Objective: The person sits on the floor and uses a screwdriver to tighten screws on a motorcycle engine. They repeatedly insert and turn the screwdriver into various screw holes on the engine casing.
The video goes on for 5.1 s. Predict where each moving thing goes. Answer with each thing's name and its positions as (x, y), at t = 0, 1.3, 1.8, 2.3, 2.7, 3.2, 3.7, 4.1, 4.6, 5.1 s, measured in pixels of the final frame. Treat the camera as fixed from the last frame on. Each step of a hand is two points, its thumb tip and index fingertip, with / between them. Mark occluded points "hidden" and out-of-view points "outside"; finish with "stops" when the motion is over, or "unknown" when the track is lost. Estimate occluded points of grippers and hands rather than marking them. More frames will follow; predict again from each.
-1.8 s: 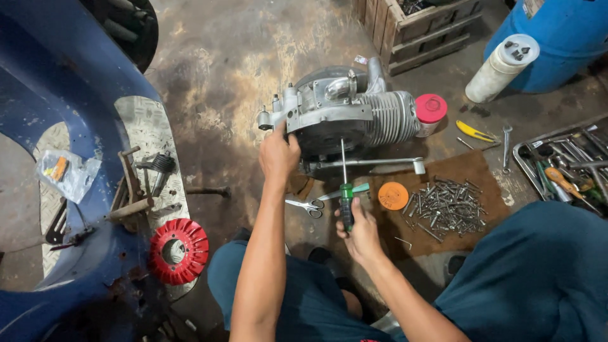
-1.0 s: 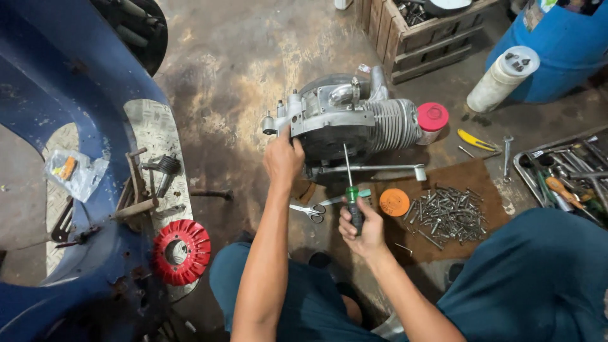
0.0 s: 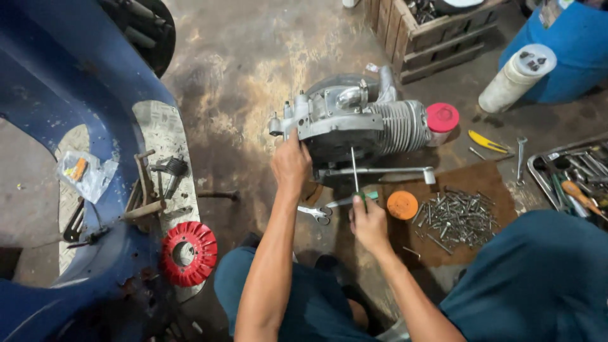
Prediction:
green-handled screwdriver: (358, 193) (353, 196) (353, 195) (352, 194) (352, 194) (351, 195) (350, 189) (347, 191) stops
left hand: (301, 145)/(296, 129) (300, 148)/(294, 133) (300, 146)/(295, 132) (297, 147)/(291, 131) (298, 146)/(293, 130) (297, 145)/(292, 130) (300, 147)/(283, 128) (333, 146)/(331, 152) (342, 147)/(336, 153) (338, 144)/(338, 150)
right hand: (354, 198)/(349, 220) (352, 199)/(350, 200) (356, 193)/(346, 205) (350, 197)/(342, 199) (358, 203)/(343, 196) (353, 209)/(346, 213) (343, 211)/(353, 207) (338, 216)/(349, 208) (348, 217)/(348, 210) (338, 224)/(356, 208)

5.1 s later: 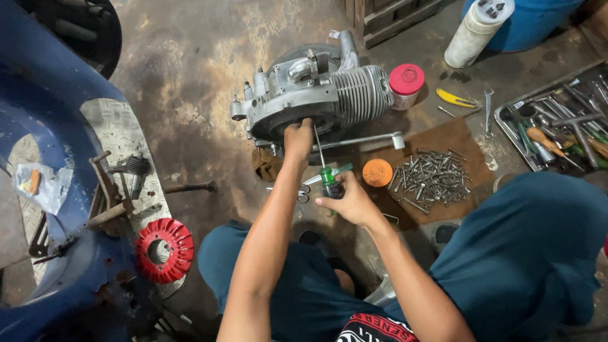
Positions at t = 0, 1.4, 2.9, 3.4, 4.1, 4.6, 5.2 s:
green-handled screwdriver: (325, 171) (341, 204) stops
long steel bolt: (390, 217) hidden (349, 137) (352, 142) (359, 147) (350, 146) (351, 140)
left hand: (309, 119)/(311, 126) (312, 115)/(309, 122) (306, 108)/(314, 113) (301, 119)/(313, 119) (302, 187)/(304, 193) (313, 207)/(315, 198) (315, 203)/(307, 201)
right hand: (317, 201)/(335, 183) (385, 205)/(393, 201) (353, 136)/(351, 138) (355, 138)/(354, 139) (362, 140)/(363, 139) (356, 145)/(355, 143) (356, 142)/(356, 136)

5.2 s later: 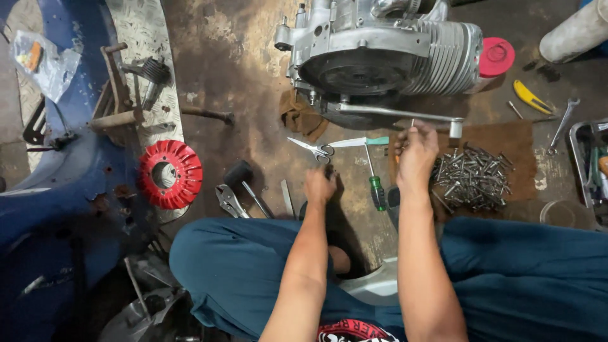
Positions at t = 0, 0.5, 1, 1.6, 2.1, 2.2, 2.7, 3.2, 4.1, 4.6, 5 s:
long steel bolt: (412, 124) (368, 129) (341, 99) (349, 105) (345, 108) (345, 108) (343, 102) (340, 103) (340, 107) stops
left hand: (335, 175)/(327, 171) (305, 145)/(300, 143) (340, 106)/(339, 104) (345, 104)/(344, 104) (338, 107)/(338, 109) (316, 108)/(318, 110) (319, 106)/(307, 103) (339, 112)/(337, 105) (338, 116)/(336, 120) (340, 115)/(334, 121) (337, 113)/(332, 116)
right hand: (413, 127)/(415, 122) (366, 127)/(370, 124) (356, 100)/(362, 102) (359, 104)/(360, 103) (357, 107)/(361, 109) (357, 107)/(361, 110) (348, 104)/(351, 105) (341, 105)/(340, 102) (340, 105)/(335, 104) (343, 102)/(335, 103) (340, 103)/(337, 108)

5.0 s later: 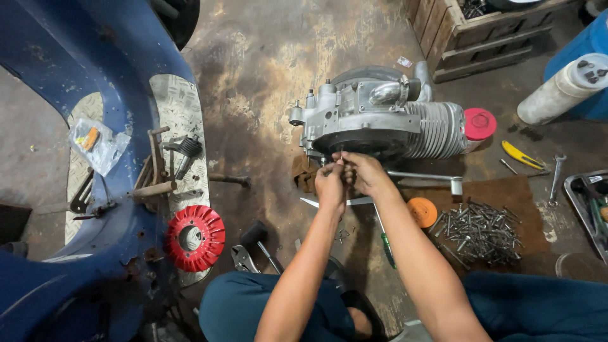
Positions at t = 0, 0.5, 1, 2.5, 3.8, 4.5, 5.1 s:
left hand: (341, 161)/(336, 164) (346, 165)/(340, 169) (350, 171)/(338, 171) (344, 166)/(348, 173) (346, 168)/(338, 170) (339, 167)/(340, 169) (332, 168)/(332, 167)

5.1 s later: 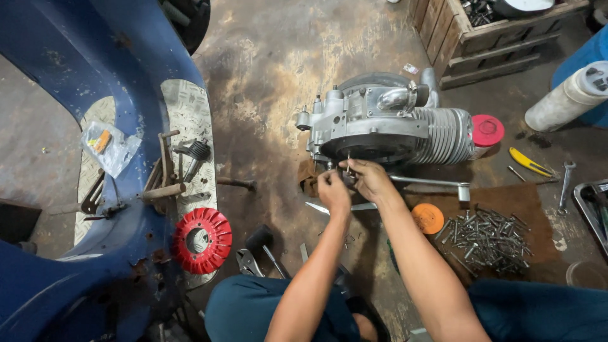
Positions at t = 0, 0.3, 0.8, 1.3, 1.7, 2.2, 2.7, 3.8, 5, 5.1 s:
long steel bolt: (348, 163) (350, 164) (349, 165) (349, 163) (346, 161) (346, 163) (347, 163) (347, 169) (421, 211) (423, 212)
left hand: (335, 172)/(334, 171) (325, 171)/(328, 169) (328, 165)/(332, 163) (338, 157)/(341, 160) (340, 157)/(342, 161) (340, 156)/(342, 160) (342, 155)/(344, 160) (345, 156)/(347, 161) (403, 220)/(400, 203) (402, 219)/(401, 204)
right hand: (348, 160)/(343, 162) (341, 161)/(347, 165) (346, 161)/(345, 162) (344, 161)/(350, 164) (342, 164)/(347, 167) (345, 165)/(349, 166) (338, 168)/(348, 171) (348, 167)/(351, 167) (421, 218)/(420, 214) (426, 215)/(423, 215)

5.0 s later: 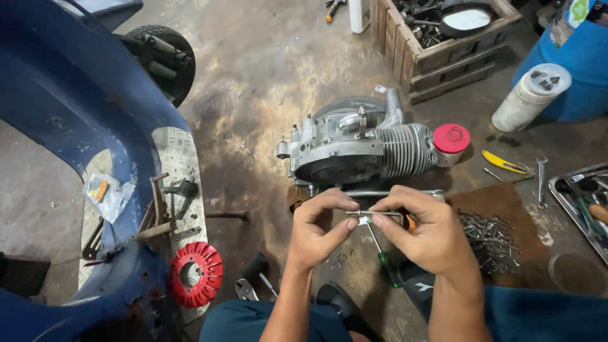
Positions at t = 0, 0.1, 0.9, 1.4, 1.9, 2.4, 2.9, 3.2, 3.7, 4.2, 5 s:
long steel bolt: (372, 213) (373, 213) (374, 209) (376, 193) (358, 184) stops
left hand: (360, 224)/(356, 208) (358, 222)/(356, 210) (347, 210)/(352, 203) (359, 196)/(360, 188) (356, 177)/(357, 177) (352, 177)/(355, 170) (349, 175)/(354, 173) (351, 173)/(355, 172) (356, 173)/(357, 175) (359, 176)/(360, 179) (361, 180)/(363, 182)
right hand: (372, 219)/(370, 215) (374, 216)/(371, 216) (372, 219)/(371, 211) (373, 201)/(373, 198) (359, 191)/(361, 188) (358, 179)/(361, 178) (356, 175)/(357, 178) (355, 180)/(358, 177) (357, 191)/(364, 190) (367, 184)/(354, 193) (366, 186)/(356, 196)

